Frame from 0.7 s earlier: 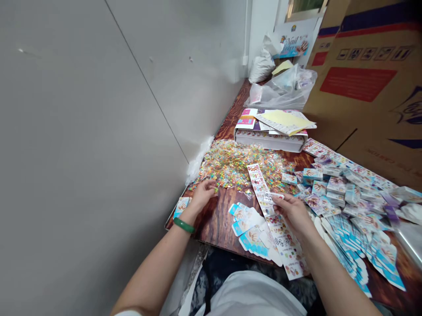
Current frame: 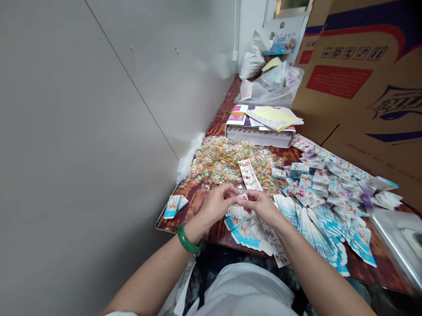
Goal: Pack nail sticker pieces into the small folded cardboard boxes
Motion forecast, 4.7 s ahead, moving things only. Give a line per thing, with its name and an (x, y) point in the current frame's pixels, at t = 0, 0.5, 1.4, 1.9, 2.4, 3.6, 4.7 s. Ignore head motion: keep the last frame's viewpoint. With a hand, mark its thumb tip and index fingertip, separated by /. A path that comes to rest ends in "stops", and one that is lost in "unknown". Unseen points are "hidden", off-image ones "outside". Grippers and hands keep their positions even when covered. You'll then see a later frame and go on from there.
small blue and white box: (172, 206) (173, 203) (247, 188) (248, 195) (245, 195) (246, 194) (250, 197)
small nail sticker piece: (242, 199) (251, 196) (261, 187) hidden hidden hidden hidden
left hand: (236, 196)/(237, 193) (183, 201)/(176, 192) (240, 191)/(238, 180) (243, 186)/(242, 186) (243, 189)/(244, 187) (248, 185)/(247, 188) (252, 191)/(252, 189)
right hand: (238, 200)/(238, 200) (250, 195)/(252, 198) (257, 186)/(258, 188) (251, 199)/(253, 205) (255, 193)/(256, 202) (251, 189)/(251, 193) (253, 197)/(246, 189)

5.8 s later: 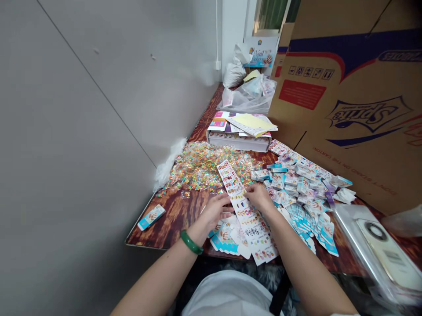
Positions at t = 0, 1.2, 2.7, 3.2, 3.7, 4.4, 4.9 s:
long nail sticker strip: (245, 212) (243, 215) (235, 220) stops
small blue and white box: (151, 217) (151, 217) (151, 217) (151, 217) (151, 217) (151, 217) (167, 208)
small nail sticker piece: hidden hidden (231, 200) (229, 205) (227, 206) (221, 201) (228, 202)
left hand: (233, 198)/(231, 196) (238, 235)/(237, 218) (227, 207)/(224, 210) (226, 202)/(225, 205) (186, 199)/(189, 198) (216, 207)/(221, 200) (171, 209)/(168, 200)
right hand: (246, 194)/(247, 196) (241, 197)/(240, 195) (232, 192)/(237, 201) (220, 206)/(222, 206) (223, 206)/(229, 212) (218, 200)/(215, 199) (228, 199)/(228, 201)

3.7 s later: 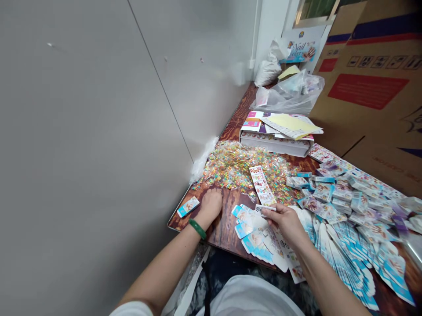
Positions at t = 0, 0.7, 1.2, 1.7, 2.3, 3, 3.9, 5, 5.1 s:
small blue and white box: (188, 206) (188, 206) (205, 201) (230, 194) (254, 204) (254, 205) (262, 201) stops
small nail sticker piece: (265, 209) (257, 203) (265, 204) (258, 201) (265, 205) hidden hidden hidden hidden
left hand: (219, 195)/(221, 194) (252, 208)/(257, 201) (206, 202)/(204, 192) (223, 199)/(224, 181) (246, 195)/(246, 194) (248, 197)/(247, 196) (263, 201)/(258, 198) (264, 200)/(262, 194) (262, 198)/(261, 193)
right hand: (261, 208)/(266, 215) (255, 201)/(252, 199) (267, 201)/(264, 203) (263, 199)/(259, 201) (260, 204)/(263, 206) (258, 205)/(259, 205) (265, 200)/(262, 197) (267, 196)/(269, 202) (267, 200)/(265, 202)

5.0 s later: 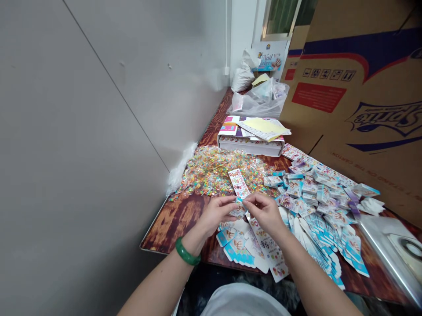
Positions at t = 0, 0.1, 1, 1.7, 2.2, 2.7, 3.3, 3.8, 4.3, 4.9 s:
long nail sticker strip: (258, 226) (258, 226) (258, 226) (256, 220) (282, 214) (298, 225) (295, 227) (292, 225) (289, 228) (283, 216)
small blue and white box: (238, 207) (238, 207) (300, 177) hidden hidden hidden hidden hidden hidden hidden
small purple and white box: hidden hidden hidden hidden (281, 241) (281, 241) (281, 241) (281, 241) (274, 221) (267, 229)
left hand: (241, 205)/(240, 198) (239, 204)/(239, 198) (236, 239)/(236, 236) unknown
right hand: (243, 201)/(245, 207) (243, 206)/(241, 207) (310, 182)/(307, 178) (256, 210)/(253, 201) (278, 192)/(282, 198) (289, 204)/(292, 208) (287, 203)/(290, 208) (284, 202)/(286, 206) (282, 203)/(280, 200) (260, 211)/(259, 207)

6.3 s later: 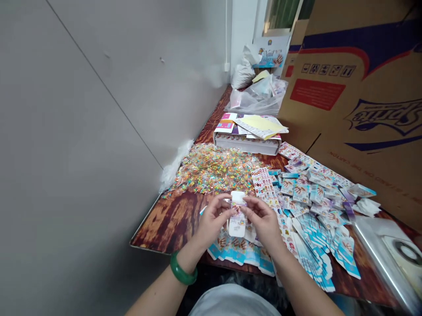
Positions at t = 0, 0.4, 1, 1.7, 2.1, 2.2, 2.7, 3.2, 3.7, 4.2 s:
small purple and white box: (237, 215) (233, 223) (231, 212) (224, 214) (198, 210) (190, 212) (182, 222) stops
small purple and white box: hidden hidden hidden hidden (250, 225) (251, 224) (248, 225) (254, 220) (239, 215) (245, 218)
left hand: (235, 210)/(231, 198) (235, 213)/(236, 208) (234, 220)/(233, 197) (231, 217)/(226, 197) (205, 215)/(199, 204) (196, 216)/(189, 210) (251, 233)/(241, 208) (253, 226)/(254, 212) (244, 225)/(236, 200) (244, 227)/(246, 206)
right hand: (241, 208)/(243, 200) (239, 212)/(241, 213) (239, 206)/(238, 202) (237, 217)/(236, 197) (247, 217)/(244, 208) (251, 222)/(250, 207) (256, 217)/(253, 201) (251, 205)/(251, 204) (241, 207)/(246, 212) (247, 211)/(243, 211)

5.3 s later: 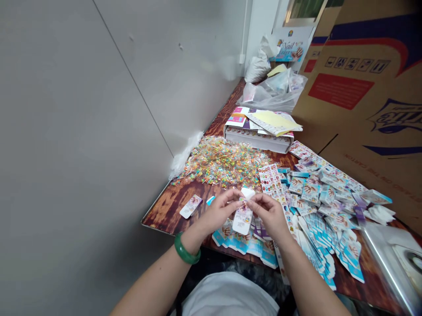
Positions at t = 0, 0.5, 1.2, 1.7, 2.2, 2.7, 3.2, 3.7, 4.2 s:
small purple and white box: (244, 212) (241, 203) (225, 196) (196, 202) stops
small purple and white box: hidden hidden hidden (257, 216) (261, 214) (253, 201) (244, 196) (248, 202) (246, 200)
left hand: (243, 203)/(245, 198) (242, 211)/(242, 192) (226, 204)/(224, 188) (234, 206)/(231, 205) (257, 209)/(254, 210) (256, 213)/(250, 191) (250, 205)/(245, 191) (248, 203)/(246, 189) (250, 214)/(246, 189)
right hand: (247, 202)/(250, 205) (246, 201)/(243, 196) (251, 203)/(247, 190) (262, 209)/(256, 196) (268, 204)/(263, 199) (256, 196)/(258, 200) (249, 196)/(250, 197) (254, 197)/(254, 191) (249, 200)/(250, 187)

